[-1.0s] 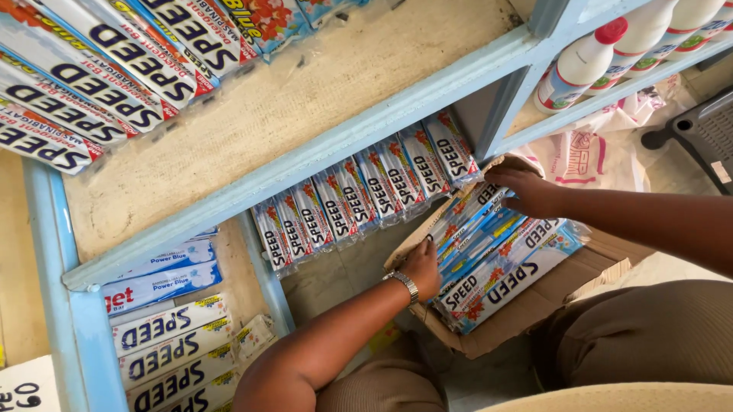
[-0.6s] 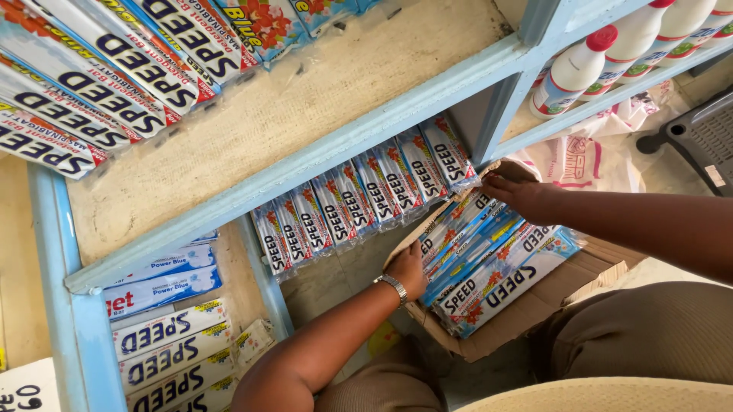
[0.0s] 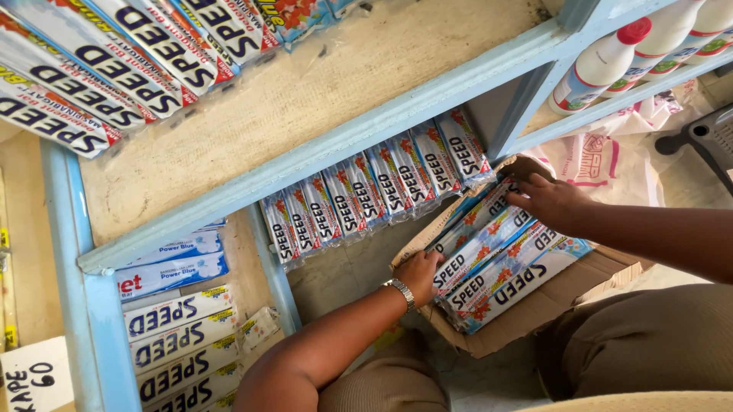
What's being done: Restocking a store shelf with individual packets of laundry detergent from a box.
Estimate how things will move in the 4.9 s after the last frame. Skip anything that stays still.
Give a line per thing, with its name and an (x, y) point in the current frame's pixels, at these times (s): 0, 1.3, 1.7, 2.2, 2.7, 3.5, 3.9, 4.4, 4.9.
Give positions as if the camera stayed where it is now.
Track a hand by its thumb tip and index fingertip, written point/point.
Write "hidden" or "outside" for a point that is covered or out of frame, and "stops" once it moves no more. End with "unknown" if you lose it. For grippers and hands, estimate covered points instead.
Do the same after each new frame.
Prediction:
Speed detergent bar packet: (473, 232) (420, 221) (412, 223) (414, 220) (435, 189) (433, 165) (434, 150) stops
left hand: (437, 291)/(439, 260) (350, 259)/(362, 241) (347, 270)/(359, 252) (394, 288)/(401, 269) (445, 252)/(441, 237) (447, 224)/(430, 184) (445, 196)/(428, 157) (445, 205)/(439, 183) (433, 269)/(431, 245)
right hand: (538, 210)/(508, 195) (507, 177)/(501, 173) (488, 175)/(480, 167) (430, 162)/(417, 143) (443, 196)/(427, 161) (457, 224)/(439, 174) (454, 194)/(442, 151) (462, 198)/(443, 167) (524, 219)/(492, 195)

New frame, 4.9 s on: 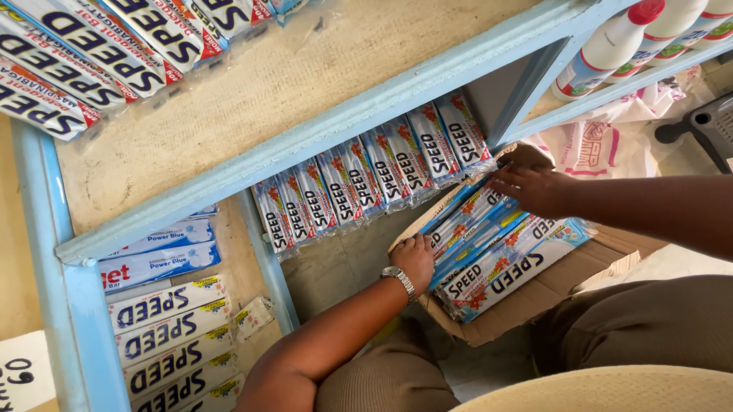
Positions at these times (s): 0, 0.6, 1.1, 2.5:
Speed detergent bar packet: (464, 224) (470, 226) (461, 222) (385, 223)
left hand: (427, 261)/(424, 237) (427, 262)/(428, 248) (419, 258)/(428, 251) (385, 289)/(396, 262)
right hand: (517, 211)/(486, 186) (517, 195)/(490, 186) (531, 196)/(511, 191) (418, 165)/(408, 147)

